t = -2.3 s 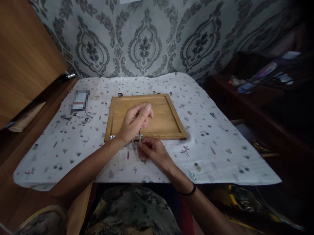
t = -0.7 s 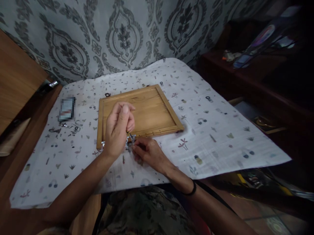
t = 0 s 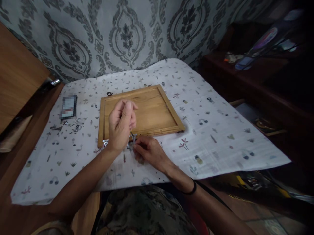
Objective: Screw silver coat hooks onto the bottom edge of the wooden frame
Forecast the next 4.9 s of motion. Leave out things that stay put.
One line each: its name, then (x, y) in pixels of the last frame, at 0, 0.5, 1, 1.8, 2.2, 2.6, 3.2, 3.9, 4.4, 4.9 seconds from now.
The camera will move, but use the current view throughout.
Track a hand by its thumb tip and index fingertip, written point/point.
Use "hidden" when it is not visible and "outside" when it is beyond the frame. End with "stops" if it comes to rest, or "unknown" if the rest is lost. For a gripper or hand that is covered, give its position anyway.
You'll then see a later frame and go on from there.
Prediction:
yellow and black screwdriver: (131, 132) (131, 130) (131, 127) (130, 134) (129, 122) (132, 133) (132, 133) (133, 134) (132, 129) (133, 129)
left hand: (134, 98)/(135, 111) (138, 100)/(138, 112) (138, 100)/(139, 112) (128, 94)/(134, 114) (135, 97)/(137, 119) (139, 99)/(138, 117) (137, 99)/(134, 115) (137, 97)/(135, 115) (138, 99)/(134, 114) (141, 99)/(139, 123)

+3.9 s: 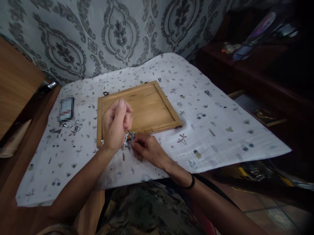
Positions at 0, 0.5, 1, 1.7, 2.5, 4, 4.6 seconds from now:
yellow and black screwdriver: (128, 133) (126, 128) (127, 127) (129, 126) hidden hidden hidden
left hand: (128, 95)/(129, 114) (129, 97)/(128, 112) (131, 97)/(133, 121) (131, 101)/(133, 114) (140, 103)/(136, 120) (63, 110)/(80, 131) (49, 148)/(67, 154)
right hand: (133, 144)/(135, 149) (133, 144)/(134, 149) (133, 144)/(135, 149) (134, 144)/(135, 149) (134, 144)/(135, 149) (145, 134)/(149, 138) (149, 153)/(155, 157)

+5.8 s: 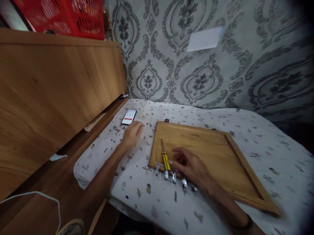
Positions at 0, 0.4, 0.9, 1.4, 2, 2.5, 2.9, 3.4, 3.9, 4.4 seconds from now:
silver coat hook: hidden hidden (129, 126) (168, 147) (188, 171) (219, 204) (205, 188) (209, 188) stops
left hand: (142, 128)/(145, 129) (123, 131)/(129, 131) (128, 124)/(128, 124) (163, 145)/(167, 146) (189, 167)/(187, 170) (202, 185)/(205, 186) (202, 187)/(202, 183) (200, 185)/(204, 180) (200, 182)/(203, 180) (200, 182)/(203, 179)
right hand: (171, 159)/(172, 153) (174, 161)/(168, 157) (176, 161)/(169, 159) (177, 158)/(173, 154) (191, 170)/(190, 176) (218, 209)/(215, 213) (205, 196)/(201, 198) (210, 196)/(203, 194) stops

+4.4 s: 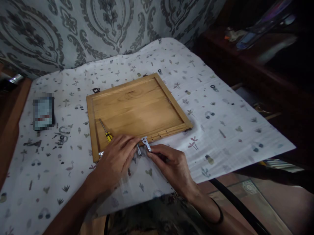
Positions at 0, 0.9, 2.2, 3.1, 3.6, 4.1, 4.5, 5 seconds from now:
left hand: (137, 148)/(141, 140) (140, 148)/(143, 141) (139, 146)/(142, 142) (139, 147)/(141, 145) (139, 148)/(141, 145) (135, 146)/(139, 142) (130, 144)/(138, 140) (130, 147)/(143, 140)
right hand: (148, 151)/(145, 153) (148, 151)/(144, 153) (161, 150)/(145, 142) (149, 151)/(147, 149) (146, 151)/(147, 152) (146, 151)/(147, 155) stops

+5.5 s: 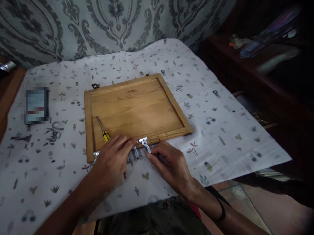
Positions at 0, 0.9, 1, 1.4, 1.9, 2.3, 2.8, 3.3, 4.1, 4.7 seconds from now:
yellow and black screwdriver: (104, 133) (104, 133) (104, 133) (104, 133) (104, 133) (104, 133) (104, 133) (104, 133) (106, 122) (107, 115)

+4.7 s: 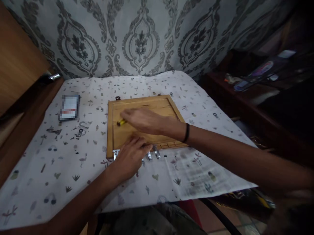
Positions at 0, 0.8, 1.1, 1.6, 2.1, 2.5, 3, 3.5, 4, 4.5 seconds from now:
yellow and black screwdriver: (124, 121) (187, 130) (183, 132) (178, 134) (176, 136) (179, 140) (180, 132) (173, 138) stops
left hand: (138, 151)/(152, 147) (142, 149)/(153, 149) (143, 149)/(152, 149) (143, 148)/(152, 150) (145, 151)/(152, 149) (145, 152)/(153, 148) (145, 152)/(153, 146) (138, 155)/(143, 148) (56, 151)/(68, 141) (68, 141)/(76, 139)
right hand: (131, 123)/(127, 124) (195, 112)/(177, 135) (189, 113)/(170, 137) (186, 112)/(181, 140) (180, 117)/(178, 143) (182, 122)/(181, 147) (184, 111)/(182, 141) (169, 126)/(175, 148) unknown

